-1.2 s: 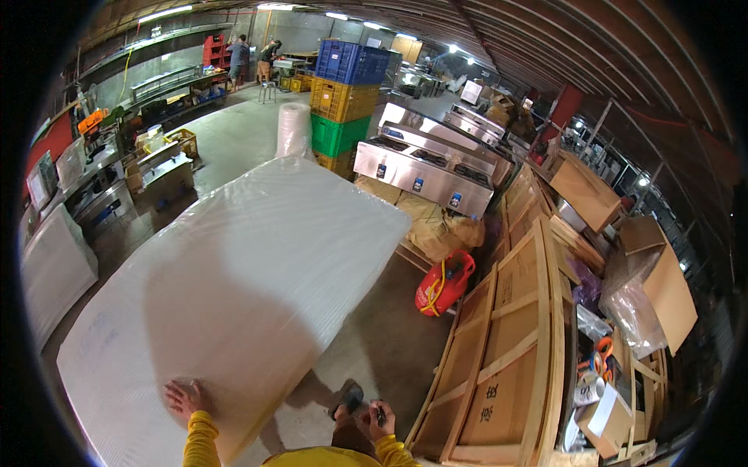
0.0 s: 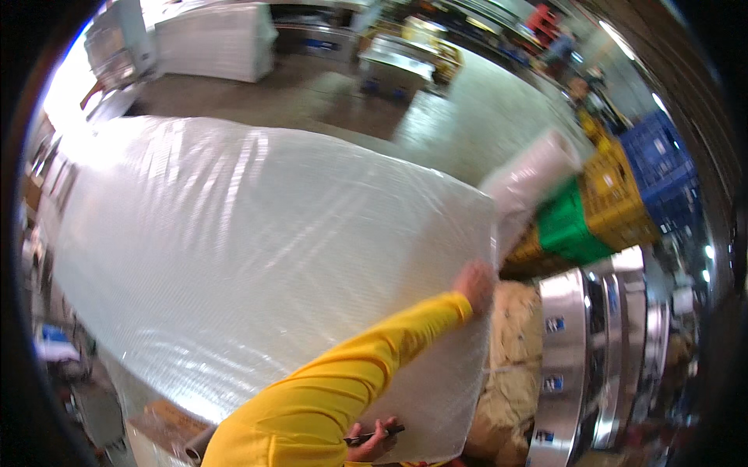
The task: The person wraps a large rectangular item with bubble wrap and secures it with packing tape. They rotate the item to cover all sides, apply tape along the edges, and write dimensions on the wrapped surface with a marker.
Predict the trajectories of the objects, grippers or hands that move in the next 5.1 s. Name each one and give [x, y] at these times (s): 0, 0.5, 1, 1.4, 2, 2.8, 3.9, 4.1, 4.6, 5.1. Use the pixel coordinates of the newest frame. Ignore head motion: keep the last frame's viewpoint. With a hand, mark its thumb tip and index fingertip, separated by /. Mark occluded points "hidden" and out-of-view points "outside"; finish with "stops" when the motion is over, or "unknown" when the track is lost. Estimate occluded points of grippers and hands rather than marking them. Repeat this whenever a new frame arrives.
black marker pen: [376, 435] [377, 414] [181, 407] [100, 372] [136, 230] [126, 169] [127, 175] [174, 161] [216, 150] [148, 149]
black marker cap: hidden [357, 423] [168, 420] [109, 397] [117, 247] [124, 155] [115, 154] stops
left hand: [483, 304]/[488, 279] [176, 376]/[161, 367] [176, 427]/[168, 417] [100, 390]/[112, 404] [115, 251]/[115, 244] [123, 158]/[124, 152] [117, 154]/[119, 154] stops
right hand: [355, 424]/[379, 420] [359, 410]/[377, 399] [165, 411]/[170, 412] [93, 375]/[101, 379] [132, 221]/[138, 220] [125, 165]/[129, 159] [130, 165]/[131, 157] [177, 152]/[178, 141] [214, 138]/[228, 131] [147, 147]/[151, 139]

